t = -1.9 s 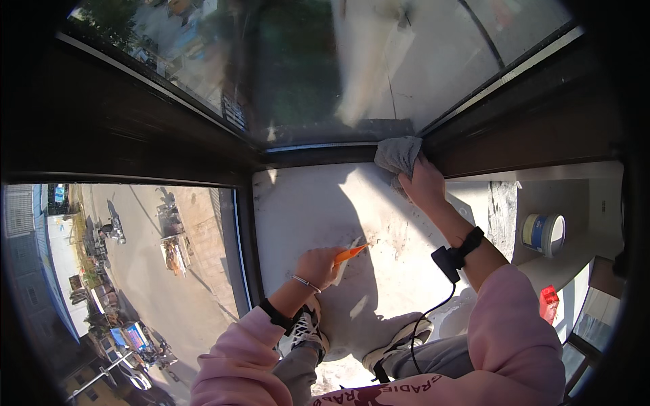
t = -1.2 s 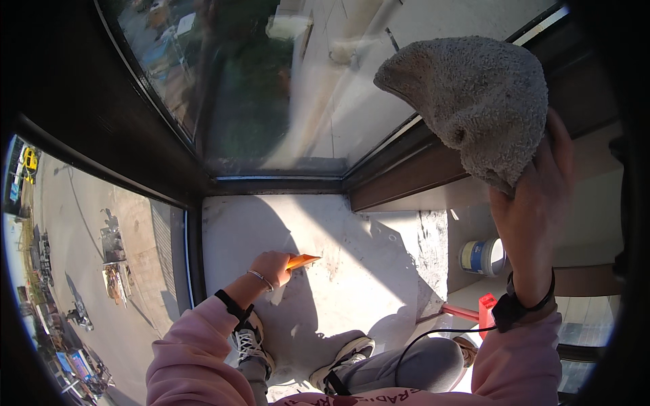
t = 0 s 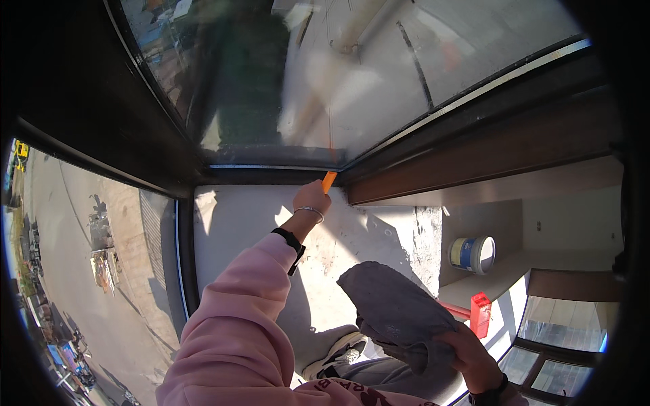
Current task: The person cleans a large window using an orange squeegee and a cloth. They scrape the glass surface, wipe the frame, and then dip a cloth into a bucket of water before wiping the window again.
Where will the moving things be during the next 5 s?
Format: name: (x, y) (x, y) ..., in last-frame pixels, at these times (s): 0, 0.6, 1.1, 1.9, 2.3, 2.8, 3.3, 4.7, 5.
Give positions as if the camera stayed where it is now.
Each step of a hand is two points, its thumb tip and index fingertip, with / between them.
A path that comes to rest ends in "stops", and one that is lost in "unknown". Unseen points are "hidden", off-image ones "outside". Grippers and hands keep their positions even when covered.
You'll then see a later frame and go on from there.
orange squeegee scraper: (328, 182) (318, 206) (317, 206) (325, 198) (322, 201) (325, 199) (332, 200) (366, 180) (375, 180)
grey cloth: (398, 313) (410, 315) (411, 320) (414, 328) (414, 323) (413, 322) (411, 323) stops
left hand: (324, 193)/(319, 189) (324, 197)/(323, 192) (324, 197)/(323, 192) (330, 193)/(329, 186) (327, 194)/(327, 187) (331, 191)/(332, 184) (335, 190)/(335, 183) (367, 177)/(367, 170) (382, 171)/(378, 163)
right hand: (433, 336)/(426, 326) (431, 354)/(430, 334) (426, 353)/(430, 334) (431, 351)/(433, 336) (430, 359)/(433, 341) (428, 358)/(433, 340) (425, 357)/(432, 336) (420, 351)/(424, 333) (428, 339)/(422, 331)

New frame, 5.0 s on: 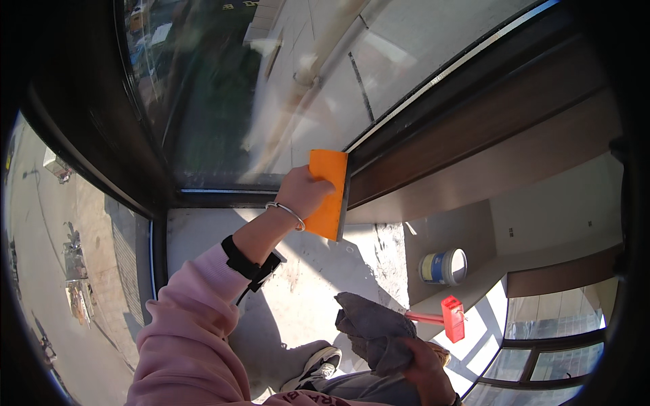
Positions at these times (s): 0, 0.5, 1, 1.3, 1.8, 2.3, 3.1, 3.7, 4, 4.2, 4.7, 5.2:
orange squeegee scraper: (326, 194) (333, 174) (235, 194) (228, 198) (242, 219) (288, 215) (307, 202) (377, 119) (356, 147) (342, 124) (346, 150) (349, 167)
grey cloth: (375, 331) (418, 299) (430, 79) (322, 198) (308, 231) (366, 310) (375, 324) (379, 325) stops
left hand: (331, 185)/(328, 179) (330, 171)/(323, 164) (230, 195)/(231, 188) (224, 199)/(222, 193) (240, 219)/(239, 213) (291, 215)/(286, 211) (304, 213)/(298, 204) (378, 132)/(369, 115) (356, 159)/(345, 140) (341, 134)/(326, 123) (344, 159)/(342, 141) (351, 166)/(345, 155)
right hand: (399, 342)/(392, 335) (437, 320)/(439, 295) (425, 146)/(423, 127) (321, 206)/(320, 203) (313, 252)/(306, 249) (401, 332)/(396, 317) (389, 349)/(389, 334) (400, 330)/(389, 322) (393, 352)/(393, 335) (391, 346)/(392, 328) (392, 344)/(392, 329) (401, 341)/(393, 330)

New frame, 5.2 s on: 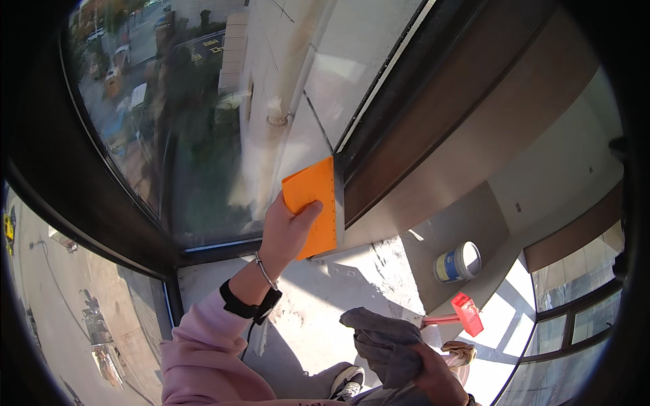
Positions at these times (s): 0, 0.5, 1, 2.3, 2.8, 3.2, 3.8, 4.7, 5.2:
orange squeegee scraper: (314, 206) (319, 208) (320, 211) (313, 217) (310, 223) (352, 117) (364, 41) (186, 224) (217, 251)
grey cloth: (385, 343) (384, 344) (383, 343) (380, 341) (378, 340) (372, 332) (379, 316) outside (286, 242)
left hand: (315, 206)/(310, 196) (317, 199)/(319, 188) (319, 200)/(319, 191) (312, 206)/(313, 200) (309, 215)/(310, 208) (355, 129)/(343, 113) (371, 78)/(350, 60) (181, 227)/(177, 217) (218, 261)/(212, 252)
right hand: (408, 349)/(399, 340) (409, 345)/(398, 340) (401, 366)/(398, 348) (403, 348)/(396, 340) (398, 362)/(395, 345) (399, 333)/(386, 331) (397, 328)/(386, 328) outside (295, 256)/(290, 249)

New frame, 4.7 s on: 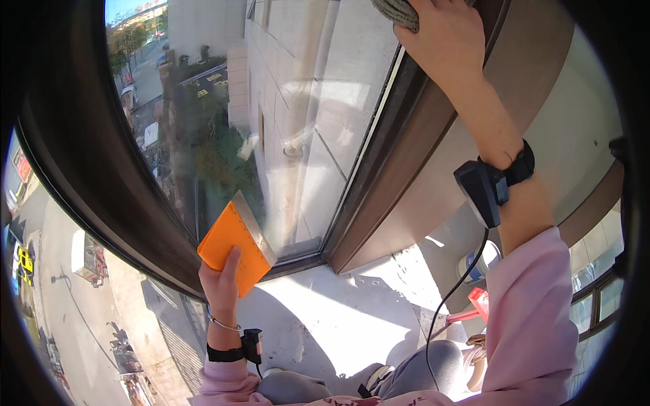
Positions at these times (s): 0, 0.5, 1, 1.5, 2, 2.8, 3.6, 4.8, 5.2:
orange squeegee scraper: (237, 247) (262, 268) (272, 305) (259, 279) (249, 302) (263, 303) (286, 298) (388, 293) (441, 307)
grey cloth: (398, 10) (319, 261) (329, 316) (327, 313) (337, 288) (313, 319) (381, 314) outside (504, 353)
left hand: (234, 249)/(228, 242) (263, 274)/(256, 268) (274, 300)/(270, 295) (262, 274)/(254, 267) (255, 295)/(244, 289) (274, 295)/(265, 287) (298, 296)/(292, 284) (411, 297)/(410, 282) (463, 308)/(456, 299)
right hand: (405, 31)/(408, 2) (323, 271)/(318, 266) (345, 307)/(342, 303) (337, 331)/(333, 313) (356, 294)/(354, 286) (358, 330)/(349, 317) (401, 318)/(396, 300) (499, 400)/(500, 401) (513, 345)/(513, 345)

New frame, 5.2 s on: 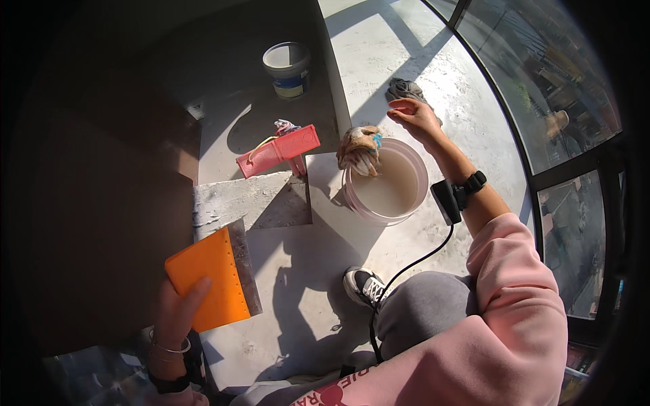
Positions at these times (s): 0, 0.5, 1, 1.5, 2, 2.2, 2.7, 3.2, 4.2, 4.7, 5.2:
orange squeegee scraper: (215, 278) (315, 176) (417, 166) (392, 190) (432, 164) (409, 176) (386, 185) (386, 185) hidden hidden hidden
tan cloth with blue markings: (360, 149) (360, 149) (360, 149) (359, 150) (355, 145) (325, 159) (270, 214) (260, 245) (383, 170) (381, 171) (389, 179)
left hand: (206, 280)/(201, 265) (324, 216)/(312, 180) (381, 203)/(379, 204) (382, 190)/(380, 182) (353, 164)/(342, 144) (326, 171)/(306, 151) (268, 232)/(246, 213) (262, 261)/(246, 251) (372, 151)/(379, 156) (372, 153)/(385, 151) (401, 171)/(392, 166)
right hand: (387, 110)/(391, 104) (318, 231)/(299, 192) (417, 169)/(429, 159) (386, 185)/(392, 184) (433, 159)/(432, 156) (412, 170)/(413, 156) (399, 175)/(411, 146) (264, 225)/(257, 231) (394, 161)/(403, 165) (387, 174)/(386, 149) (392, 197)/(377, 190)

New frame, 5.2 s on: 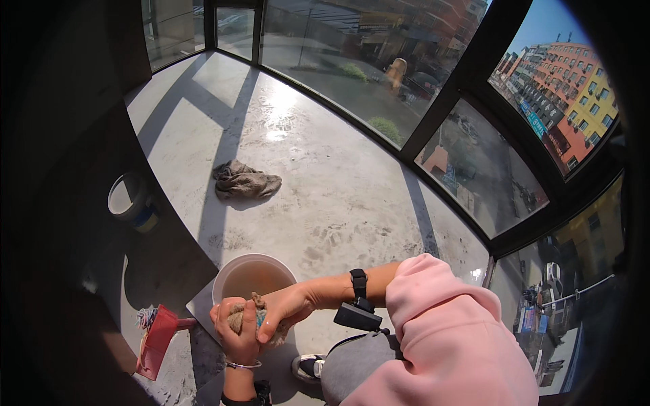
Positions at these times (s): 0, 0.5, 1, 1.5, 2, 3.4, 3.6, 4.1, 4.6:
tan cloth with blue markings: (250, 318) (249, 312) (241, 303) (248, 341) (250, 286) (200, 353) outside outside hidden
left hand: (253, 306)/(245, 303) (250, 293)/(253, 285) (227, 283)/(231, 279) (260, 329)/(257, 303) (247, 266)/(247, 265) (213, 349)/(171, 334) outside unknown
right hand: (261, 339)/(248, 334) (262, 339)/(262, 331) (253, 321)/(231, 301) (265, 367)/(248, 359) (249, 320)/(253, 313) (224, 375)/(191, 345) outside outside unknown

